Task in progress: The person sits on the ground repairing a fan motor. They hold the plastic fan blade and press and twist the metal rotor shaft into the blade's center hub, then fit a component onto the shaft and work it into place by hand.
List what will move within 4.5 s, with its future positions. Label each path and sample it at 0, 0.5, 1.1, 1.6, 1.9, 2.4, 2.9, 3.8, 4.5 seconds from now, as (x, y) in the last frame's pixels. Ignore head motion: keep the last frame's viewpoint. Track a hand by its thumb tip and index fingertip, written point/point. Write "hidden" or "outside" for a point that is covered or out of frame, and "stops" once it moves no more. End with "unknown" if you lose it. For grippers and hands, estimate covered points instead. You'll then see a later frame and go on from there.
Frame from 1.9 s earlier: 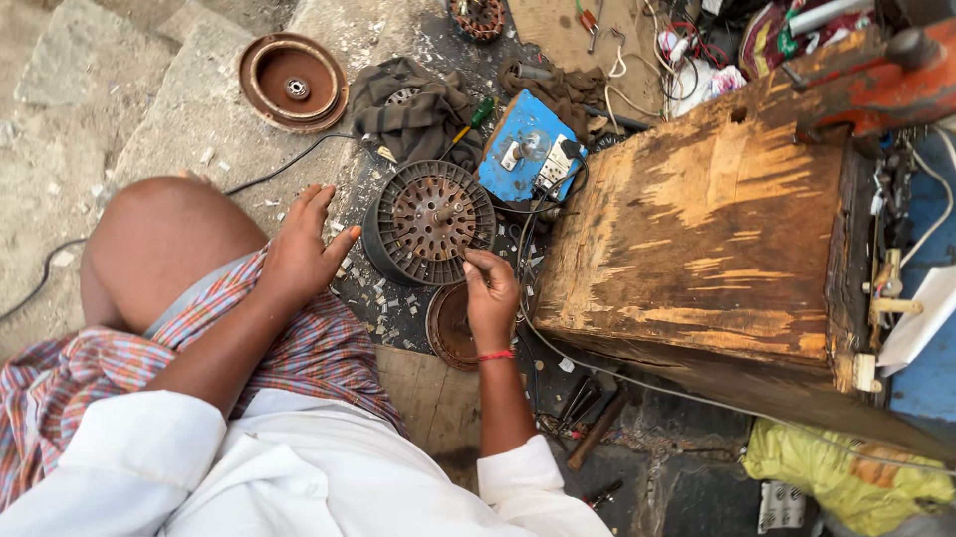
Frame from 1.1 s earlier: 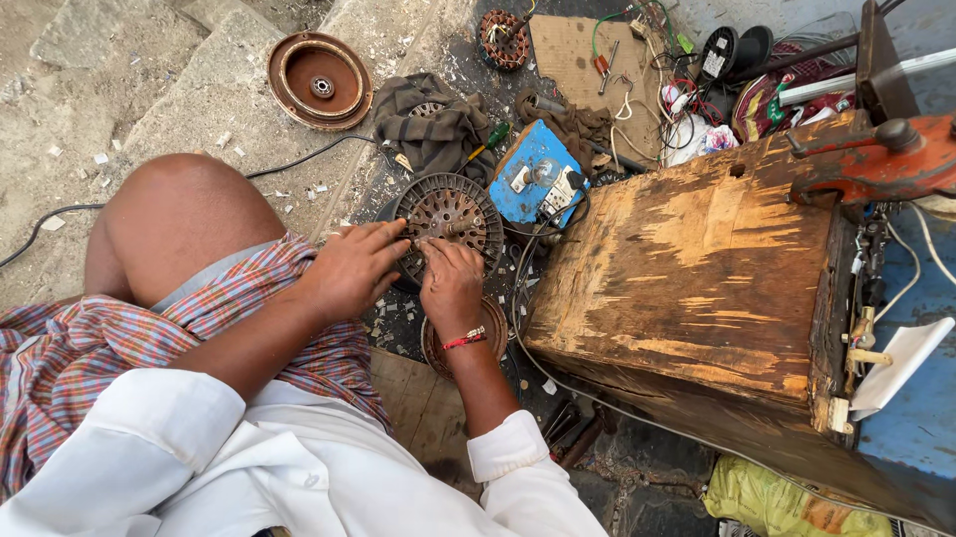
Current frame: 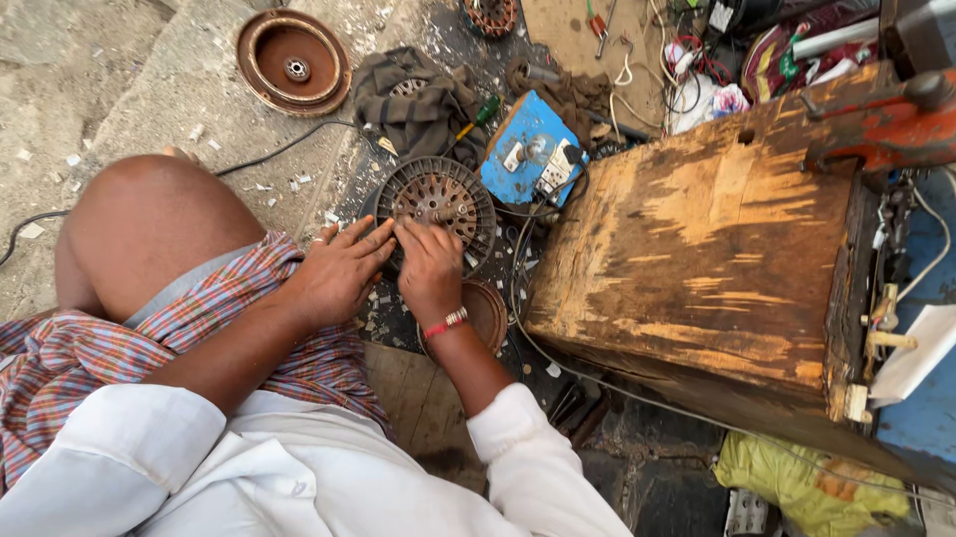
left hand: (378, 277)/(395, 238) (375, 278)/(392, 241) (375, 281)/(393, 244) (374, 282)/(394, 246) (376, 282)/(396, 248) (376, 280)/(398, 248) (372, 281)/(392, 246) (366, 258)/(407, 221) (363, 263)/(404, 228)
right hand: (412, 249)/(400, 227) (412, 250)/(399, 231) (419, 249)/(406, 229) (409, 247)/(395, 228) (429, 234)/(414, 220) (431, 238)/(416, 218) (425, 244)/(411, 230) (438, 251)/(424, 243) (442, 268)/(429, 253)

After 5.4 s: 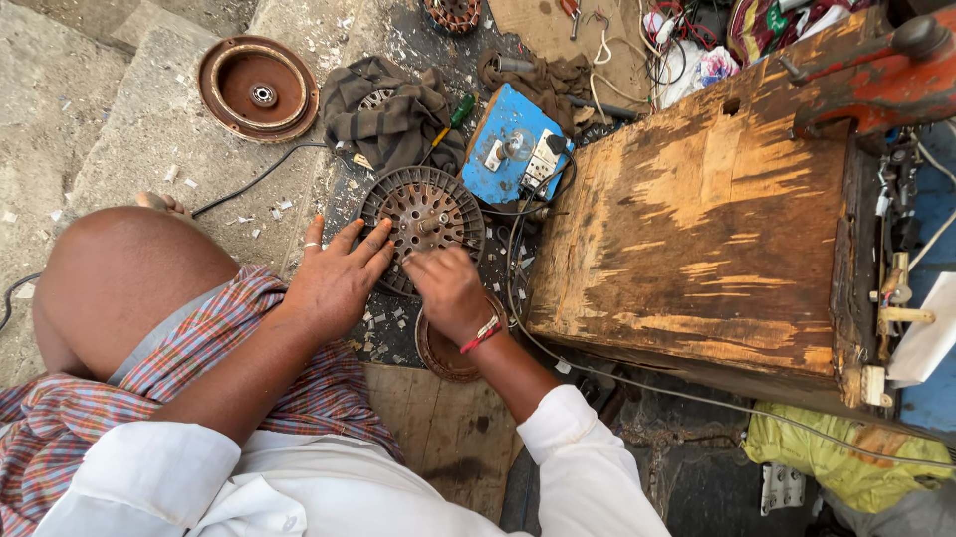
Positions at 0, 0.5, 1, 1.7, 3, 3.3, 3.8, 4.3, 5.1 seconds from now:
right hand: (426, 255)/(414, 251) (445, 240)/(428, 237) (445, 248)/(425, 246) (443, 259)/(440, 273) (453, 267)/(450, 282) (442, 270)/(446, 286) (436, 267)/(441, 282) (435, 258)/(439, 265) (434, 252)/(438, 268)

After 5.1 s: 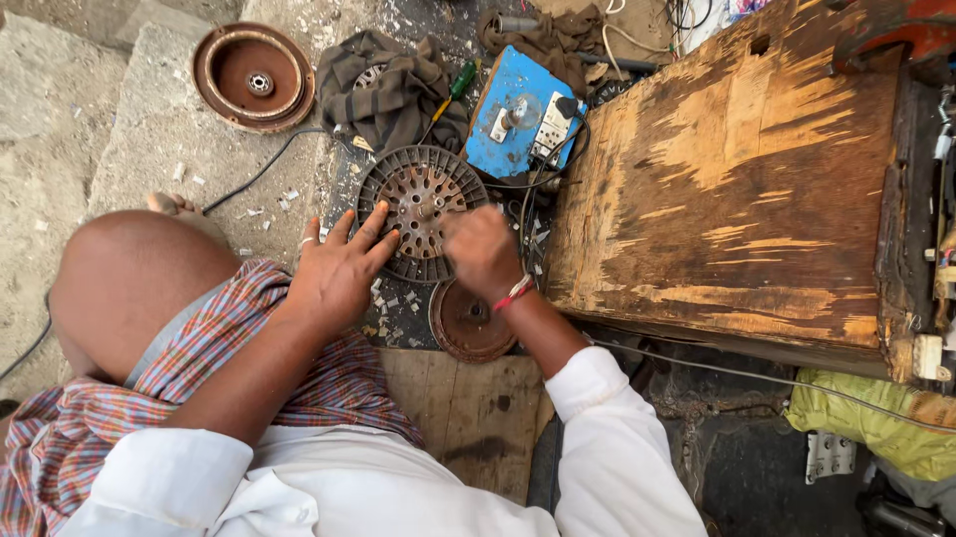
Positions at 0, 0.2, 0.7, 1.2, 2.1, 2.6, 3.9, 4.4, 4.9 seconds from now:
small piece of brown sandpaper: hidden hidden hidden hidden (400, 254) (410, 264) (491, 252) (465, 212) (437, 248)
left hand: (358, 280)/(397, 231) (355, 281)/(395, 232) (359, 275)/(396, 228) (361, 277)/(396, 230) (389, 250)/(391, 243) (406, 262)/(412, 256) (422, 221)/(423, 203) (421, 244)/(413, 182) (421, 249)/(414, 188)
right hand: (444, 233)/(450, 249) (448, 242)/(450, 253) (431, 256)/(440, 269) (435, 270)/(438, 279) (413, 247)/(415, 238) (422, 255)/(412, 240) (494, 255)/(497, 252) (469, 223)/(467, 211) (452, 256)/(437, 250)

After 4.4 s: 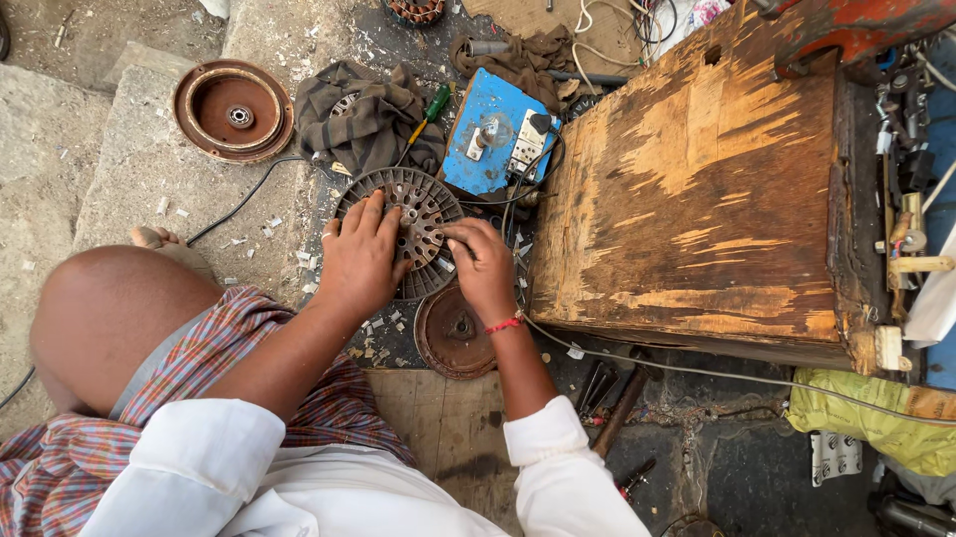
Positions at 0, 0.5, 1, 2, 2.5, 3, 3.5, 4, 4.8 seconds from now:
small piece of brown sandpaper: (447, 231) (420, 268) hidden hidden hidden hidden hidden hidden hidden
right hand: (451, 242)/(449, 231) (436, 275)/(421, 271) (445, 263)/(430, 257) (435, 261)/(422, 256) (445, 240)/(431, 232) (447, 231)/(431, 221) (455, 231)/(433, 224) (444, 233)/(429, 229) (435, 223)/(427, 217)

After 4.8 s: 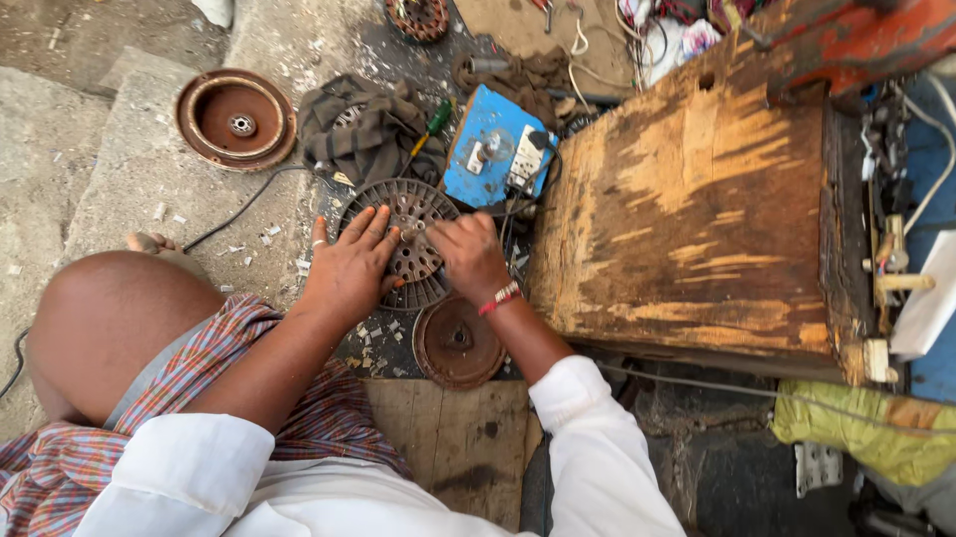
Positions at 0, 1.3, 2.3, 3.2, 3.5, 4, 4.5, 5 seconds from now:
left hand: (398, 281)/(395, 226) (395, 287)/(396, 233) (388, 279)/(391, 260) (387, 285)/(403, 253) stops
right hand: (433, 236)/(425, 230) (415, 229)/(406, 221) (417, 220)/(399, 217) (424, 230)/(410, 220) (427, 231)/(424, 236) (418, 238)/(405, 222) (423, 228)/(408, 223) (430, 219)/(405, 223)

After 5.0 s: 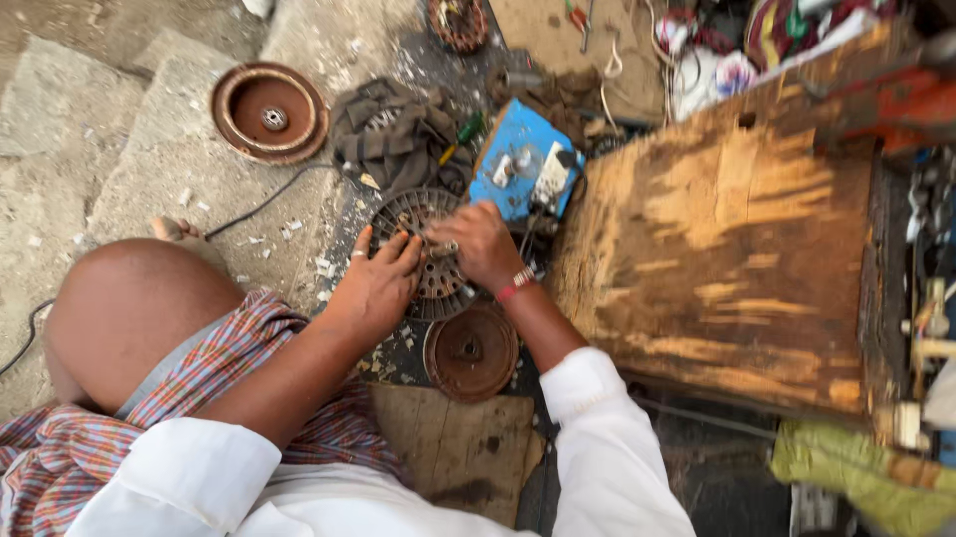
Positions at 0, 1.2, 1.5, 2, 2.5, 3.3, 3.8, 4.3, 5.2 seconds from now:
left hand: (407, 288)/(421, 257) (397, 275)/(397, 239) (398, 278)/(409, 256) (392, 278)/(403, 254) (384, 274)/(394, 249) (383, 255)/(387, 218) (382, 263)/(389, 232) (375, 271)/(389, 238) (387, 270)/(401, 240)
right hand: (454, 229)/(428, 231) (422, 265)/(420, 240) (418, 283)/(436, 241) (423, 254)/(444, 253) (409, 247)/(426, 239) stops

